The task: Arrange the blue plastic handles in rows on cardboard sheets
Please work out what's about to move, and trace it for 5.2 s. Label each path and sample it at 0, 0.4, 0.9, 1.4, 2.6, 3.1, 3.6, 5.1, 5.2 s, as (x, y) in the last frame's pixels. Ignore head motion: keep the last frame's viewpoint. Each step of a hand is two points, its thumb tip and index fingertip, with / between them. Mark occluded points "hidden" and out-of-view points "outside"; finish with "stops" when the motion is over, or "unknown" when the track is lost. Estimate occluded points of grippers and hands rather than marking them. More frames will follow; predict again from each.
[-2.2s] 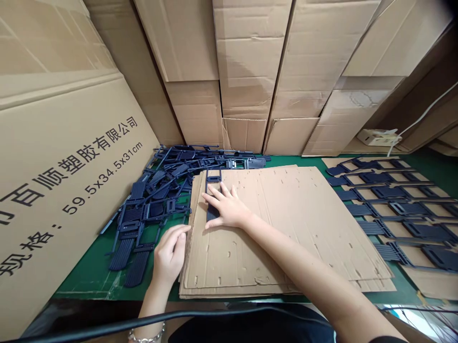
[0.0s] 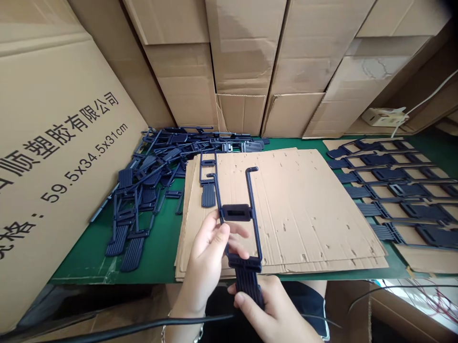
blue plastic handle: (241, 238) (206, 235) (211, 242) (206, 239) (201, 225) (203, 225) stops
left hand: (229, 224)/(232, 215) (202, 217)/(202, 211) (203, 227)/(201, 218) (200, 226)/(197, 216) (217, 176)/(213, 159) (205, 174)/(209, 165) (160, 166)/(160, 157) (137, 144)/(132, 143) (126, 139)/(122, 139)
right hand: (241, 294)/(238, 305) (220, 291)/(214, 242) (203, 324)/(201, 249) (191, 302)/(197, 238) (184, 279)/(192, 232) (187, 276)/(193, 233) (185, 279)/(194, 232) (255, 291)/(253, 259) (258, 292)/(255, 259)

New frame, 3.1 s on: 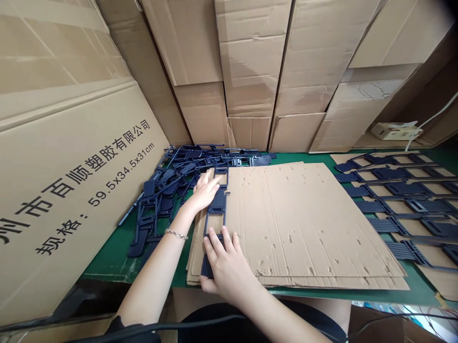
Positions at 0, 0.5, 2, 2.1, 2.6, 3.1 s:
blue plastic handle: hidden hidden (173, 155) (168, 151) (167, 155) (161, 140)
blue plastic handle: hidden hidden hidden hidden (123, 267) (145, 234)
left hand: (216, 185)/(220, 177) (179, 177)/(179, 170) (162, 159)/(158, 158) (154, 155)/(151, 155) (154, 160)/(150, 159) (149, 143)/(143, 142)
right hand: (197, 279)/(204, 239) (195, 281)/(205, 238) (261, 298)/(259, 265) (263, 300)/(261, 265) (100, 321)/(94, 292) (119, 264)/(120, 243)

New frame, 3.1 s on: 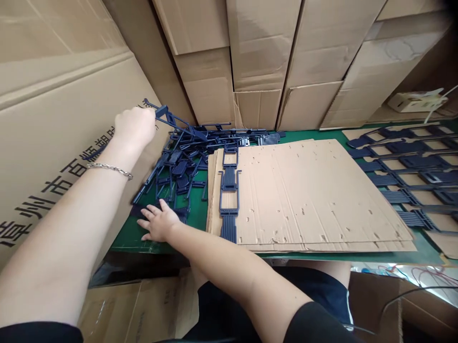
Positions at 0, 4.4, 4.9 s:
blue plastic handle: (166, 116) (247, 163) (247, 163)
blue plastic handle: (159, 212) (165, 203) (165, 203)
right hand: (139, 237)/(138, 220) (223, 176)/(224, 164) (223, 181)/(223, 166)

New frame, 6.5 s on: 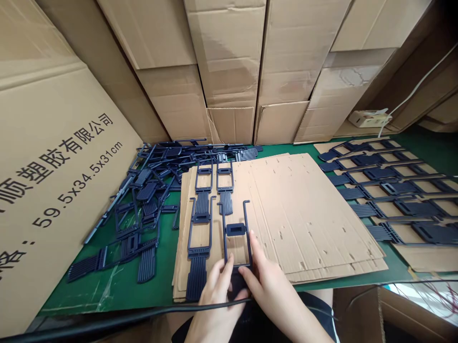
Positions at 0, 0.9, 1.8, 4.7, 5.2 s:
blue plastic handle: (238, 253) (230, 249) (229, 249) stops
blue plastic handle: hidden hidden hidden (160, 128) (140, 109)
left hand: (235, 286)/(232, 254) (231, 307)/(236, 262) (210, 263)/(206, 240) (151, 131)/(148, 121) (126, 107)/(130, 96)
right hand: (245, 267)/(250, 232) (239, 260)/(243, 234) (222, 272)/(215, 247) unknown

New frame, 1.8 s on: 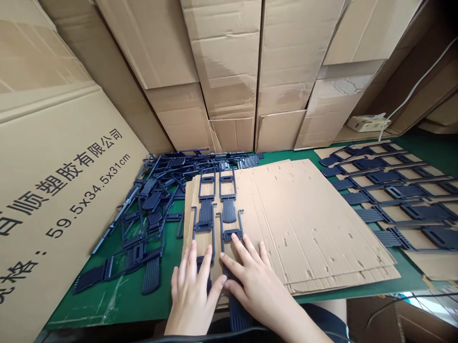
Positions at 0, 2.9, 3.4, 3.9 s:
blue plastic handle: hidden (166, 140) (148, 124) (277, 209)
left hand: (215, 272)/(211, 248) (158, 143)/(155, 134) (136, 123)/(140, 113) (283, 243)/(282, 241)

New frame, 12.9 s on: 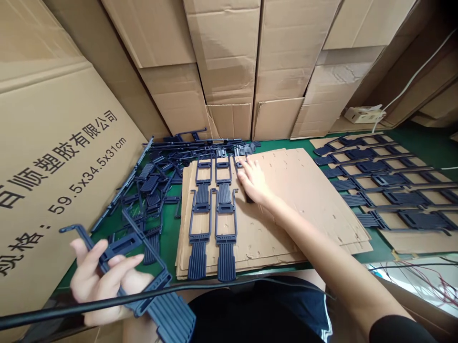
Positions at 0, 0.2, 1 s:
blue plastic handle: (132, 272) (163, 226) (270, 213)
left hand: (129, 250)/(145, 256) (153, 215)/(174, 205) (187, 231)/(189, 210)
right hand: (238, 172)/(239, 161) (228, 181)/(221, 174) (269, 227)/(274, 206)

